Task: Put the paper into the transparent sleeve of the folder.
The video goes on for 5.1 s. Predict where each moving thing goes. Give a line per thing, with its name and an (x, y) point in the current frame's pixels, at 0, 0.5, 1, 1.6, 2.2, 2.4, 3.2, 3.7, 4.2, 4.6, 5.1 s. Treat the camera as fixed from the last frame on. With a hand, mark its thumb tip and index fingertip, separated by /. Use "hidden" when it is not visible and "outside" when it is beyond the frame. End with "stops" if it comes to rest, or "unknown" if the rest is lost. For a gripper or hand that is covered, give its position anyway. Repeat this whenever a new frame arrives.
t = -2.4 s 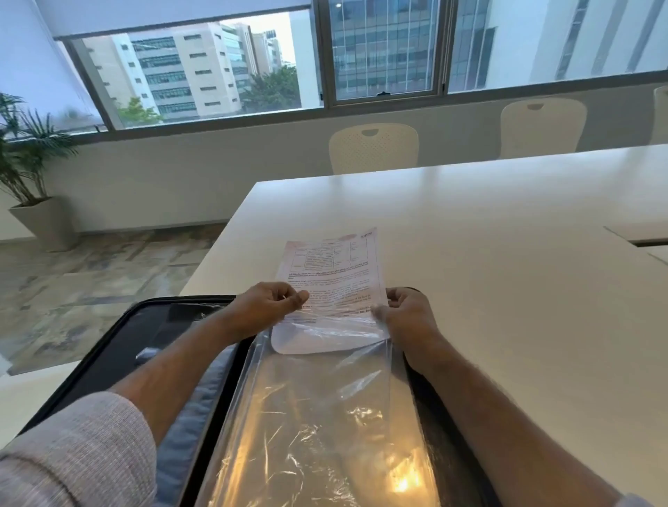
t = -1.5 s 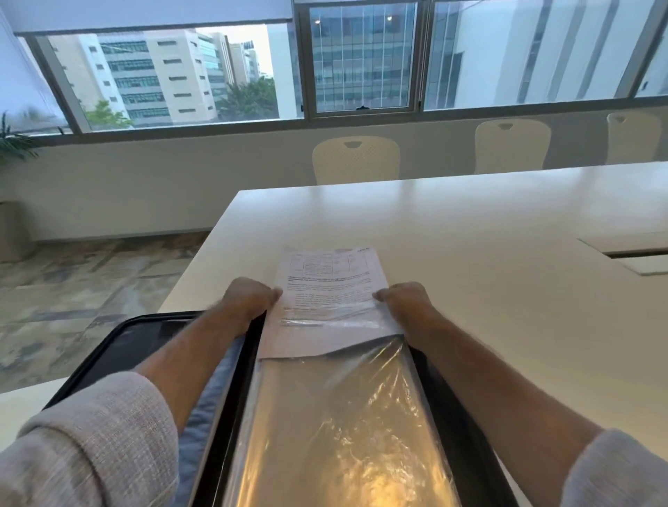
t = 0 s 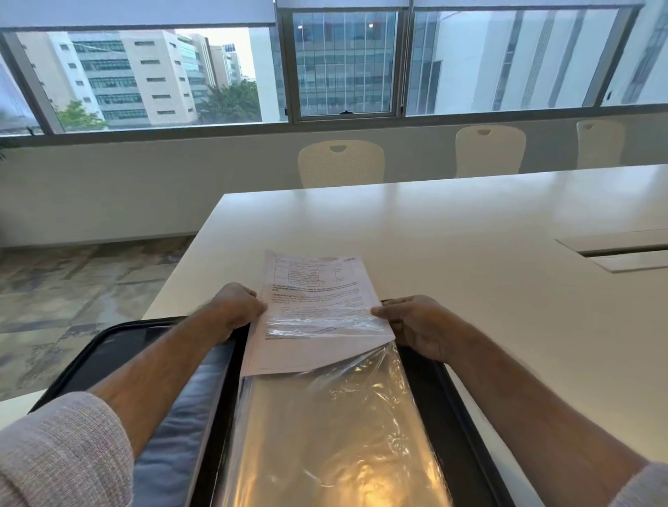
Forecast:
printed paper sheet: (316, 312) (323, 309) (329, 326) (328, 335) (325, 347) (323, 348) (319, 357) (324, 388) (325, 410) (328, 415) (334, 441)
left hand: (262, 309)/(265, 311) (341, 264)/(325, 249) (385, 287)/(386, 294) (374, 291)/(389, 298) (375, 300)/(387, 301) (366, 292)/(378, 289) (342, 267)/(339, 273) (347, 281)/(349, 294) (355, 307)/(351, 313) (310, 321)/(308, 315) (292, 406)/(269, 345)
right hand: (372, 316)/(370, 319) (380, 322)/(371, 314) (378, 322)/(370, 314) (383, 314)/(375, 316) (379, 315)/(374, 318) (379, 316)/(372, 318) (380, 317)/(376, 320) (382, 316)/(377, 318) (381, 314)/(378, 315) (384, 329)/(389, 321) (387, 416)/(407, 396)

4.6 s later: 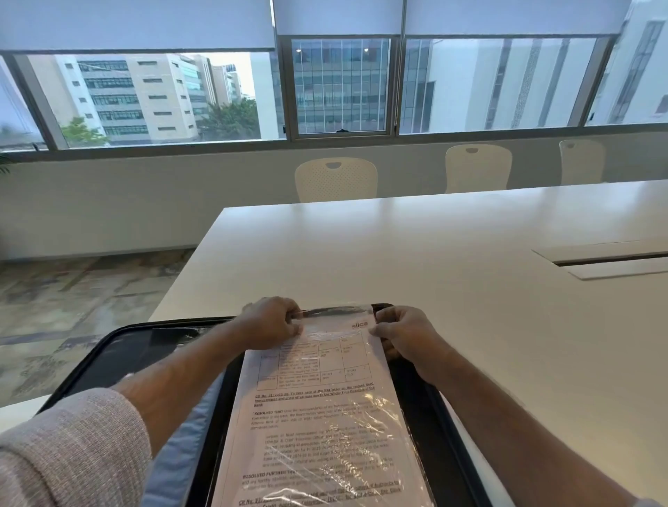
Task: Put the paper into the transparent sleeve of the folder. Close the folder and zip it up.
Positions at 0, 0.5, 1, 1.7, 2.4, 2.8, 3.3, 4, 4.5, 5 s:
printed paper sheet: (318, 410) (322, 428) (326, 428) (326, 428) (326, 428) (326, 428) (326, 428) (326, 428) (326, 428) hidden
black zippered portfolio folder: (224, 418) (224, 418) (224, 418) (224, 418) (224, 418) (240, 416) (256, 422) (301, 403) (370, 357) (364, 390)
left hand: (303, 324)/(301, 319) (285, 397)/(265, 343) (287, 448)/(256, 382) (280, 485)/(243, 419) outside/(78, 494) outside outside outside/(199, 413) outside/(334, 430) outside/(291, 485)
right hand: (370, 329)/(375, 323) (371, 405)/(389, 388) (380, 416)/(393, 362) (389, 467)/(388, 377) (361, 483)/(377, 411) (353, 486)/(377, 421) outside/(360, 427) (378, 494)/(371, 456) (535, 458)/(487, 404) (466, 490)/(485, 452)

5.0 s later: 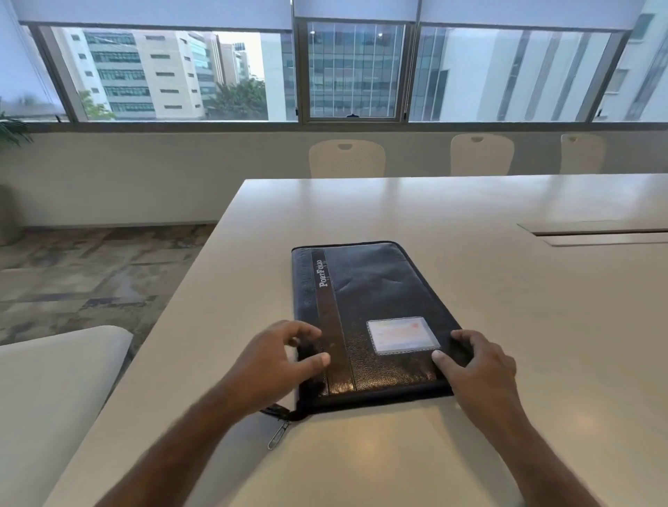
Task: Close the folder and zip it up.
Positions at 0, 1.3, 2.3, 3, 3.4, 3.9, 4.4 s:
left hand: (328, 359)/(321, 339) (289, 410)/(288, 415) (276, 424)/(264, 428) (342, 408)/(348, 377) (346, 406)/(347, 397) (323, 408)/(333, 396) (327, 408)/(338, 395)
right hand: (436, 353)/(452, 335) (288, 422)/(297, 440) (351, 402)/(364, 425) (351, 409)/(367, 432) (349, 408)/(368, 430) (424, 403)/(440, 425) (464, 398)/(470, 414)

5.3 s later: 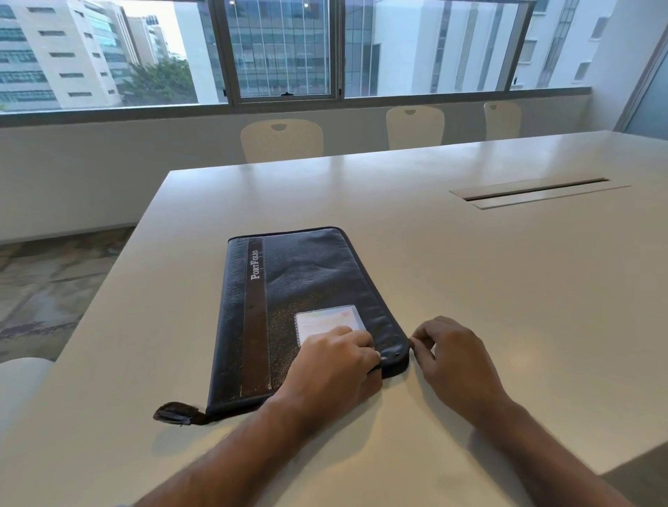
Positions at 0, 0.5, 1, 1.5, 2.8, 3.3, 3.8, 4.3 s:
black zippered portfolio folder: (300, 310) (302, 309) (305, 309) (301, 310) (306, 302) (306, 305) (311, 308) (315, 310)
left hand: (377, 363)/(371, 373) (376, 367)/(371, 375) (375, 372)/(366, 379) (384, 372)/(373, 363) (392, 296)/(385, 296) (377, 273)/(373, 269) (312, 243)/(285, 232) (316, 249)/(294, 236)
right hand: (413, 340)/(414, 347) (397, 310)/(399, 318) (378, 280)/(380, 286) (372, 268)/(373, 274) (364, 245)/(364, 249) (360, 236)/(361, 242) (358, 236)/(358, 238) (352, 229)/(350, 230)

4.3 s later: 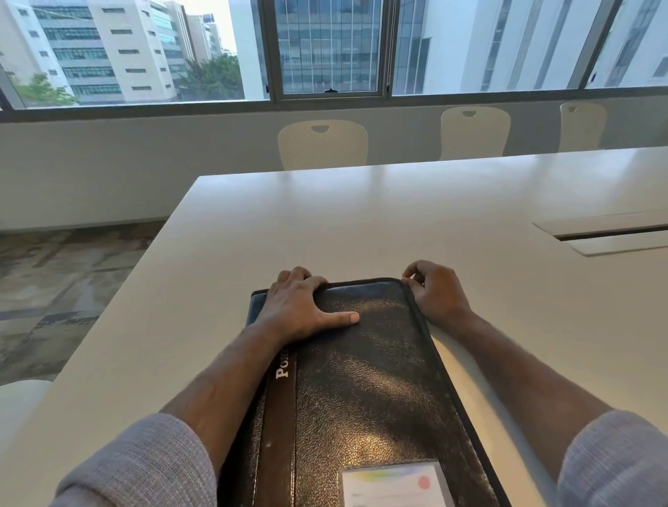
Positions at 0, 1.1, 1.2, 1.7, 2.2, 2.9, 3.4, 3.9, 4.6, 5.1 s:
black zippered portfolio folder: (350, 395) (349, 398) (350, 396) (353, 395) (353, 396) (348, 395) (345, 397) (345, 395) (346, 411) (346, 411)
left hand: (358, 316)/(329, 283) (356, 317)/(330, 285) (354, 311)/(330, 286) (349, 277)/(335, 282) (344, 274)/(333, 281) (292, 279)/(286, 285) (262, 282)/(257, 294) (252, 282)/(250, 295) (276, 322)/(233, 261) (263, 314)/(211, 230)
right hand: (407, 280)/(404, 281) (355, 270)/(351, 270) (350, 272)/(348, 269) (341, 273)/(333, 268) (350, 273)/(356, 278) (354, 273)/(362, 284) (353, 273)/(363, 285) (353, 274)/(363, 285) (331, 317)/(364, 259) (341, 315)/(386, 229)

